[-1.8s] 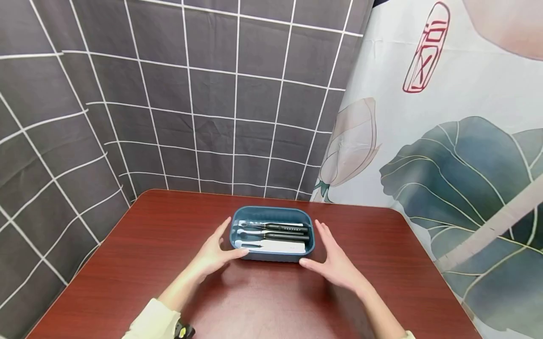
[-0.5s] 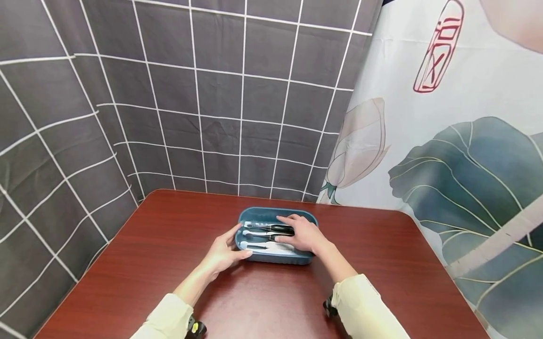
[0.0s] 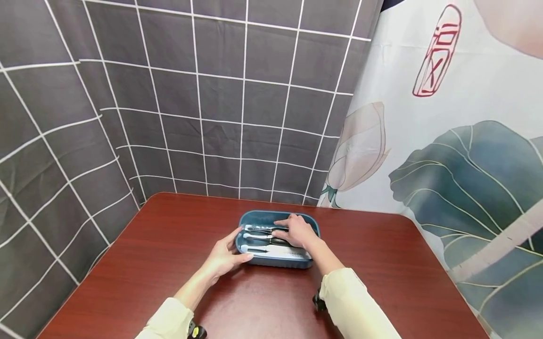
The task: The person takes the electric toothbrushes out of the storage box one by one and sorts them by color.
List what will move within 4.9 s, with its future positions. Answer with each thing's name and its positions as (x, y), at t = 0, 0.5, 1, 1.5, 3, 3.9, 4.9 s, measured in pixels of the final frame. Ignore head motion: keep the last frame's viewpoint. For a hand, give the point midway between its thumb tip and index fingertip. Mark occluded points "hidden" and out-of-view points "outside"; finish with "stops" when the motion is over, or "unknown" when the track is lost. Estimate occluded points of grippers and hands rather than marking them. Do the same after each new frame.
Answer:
black electric toothbrush: (279, 230) (278, 230) (279, 230) (300, 202) (355, 212) stops
right hand: (276, 230) (274, 233) (276, 231) (301, 197) (360, 207) (355, 209) (345, 207)

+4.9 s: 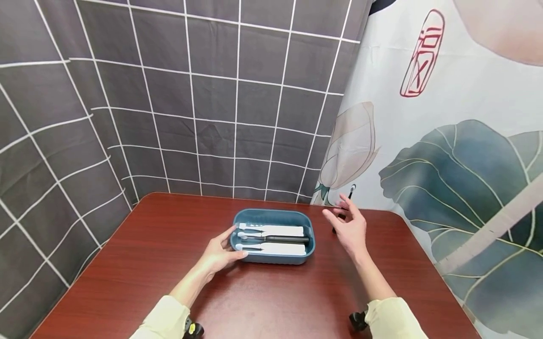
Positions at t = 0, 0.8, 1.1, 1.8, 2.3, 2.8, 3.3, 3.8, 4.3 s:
black electric toothbrush: (273, 238) (273, 238) (273, 238) (273, 239) (273, 240) (275, 234) (302, 205) (353, 206) (368, 212)
right hand: (337, 204) (274, 236) (271, 239) (269, 243) (268, 244) (270, 235) (302, 206) (355, 201) (370, 208)

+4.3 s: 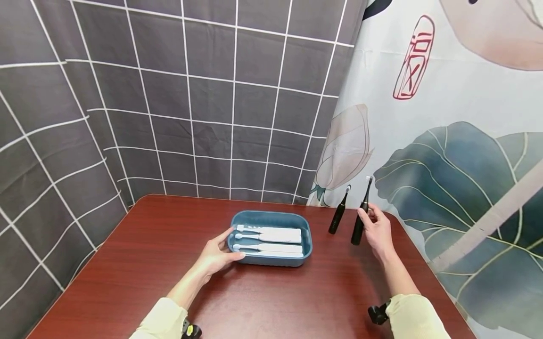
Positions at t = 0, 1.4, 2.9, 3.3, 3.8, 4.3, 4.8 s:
black electric toothbrush: (363, 212) (351, 214) stops
right hand: (365, 208) (354, 213) (317, 214) (274, 242) (264, 248) stops

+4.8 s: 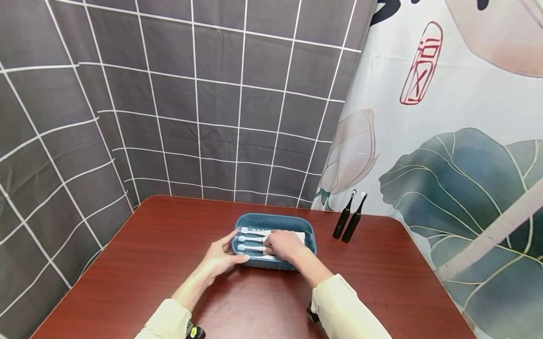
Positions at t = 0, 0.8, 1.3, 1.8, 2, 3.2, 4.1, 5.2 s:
white electric toothbrush with tapered handle: (271, 250) (295, 221) (338, 221) (359, 236) (362, 238) (376, 243) stops
right hand: (268, 254) (296, 215) (345, 214) (364, 230) (369, 232) (383, 240) (330, 230) (265, 243)

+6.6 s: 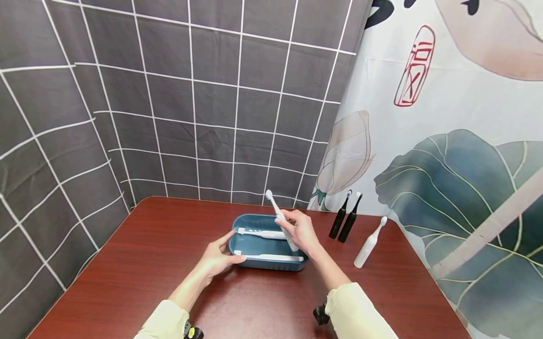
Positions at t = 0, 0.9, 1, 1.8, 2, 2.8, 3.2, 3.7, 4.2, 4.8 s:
white electric toothbrush with cylindrical handle: (283, 221) (358, 238) (366, 242) (391, 249) (387, 248) stops
right hand: (280, 219) (360, 234) (369, 238) (395, 248) (392, 247) (393, 246) (378, 246) (292, 230) (272, 243) (266, 257)

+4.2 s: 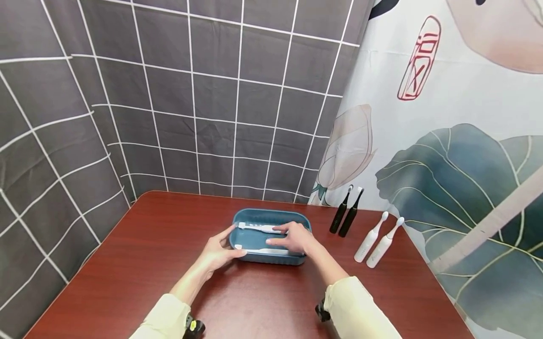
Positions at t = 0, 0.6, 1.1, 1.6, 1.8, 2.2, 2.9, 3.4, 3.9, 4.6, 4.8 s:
white electric toothbrush with capped head: (270, 250) (270, 250) (271, 247) (269, 239) (271, 235) (284, 223) (327, 212) (374, 234) (409, 250) (401, 251) (401, 251)
right hand: (273, 238) (267, 252) (266, 251) (267, 242) (270, 236) (284, 220) (329, 212) (375, 234) (412, 251) (403, 252) (402, 251)

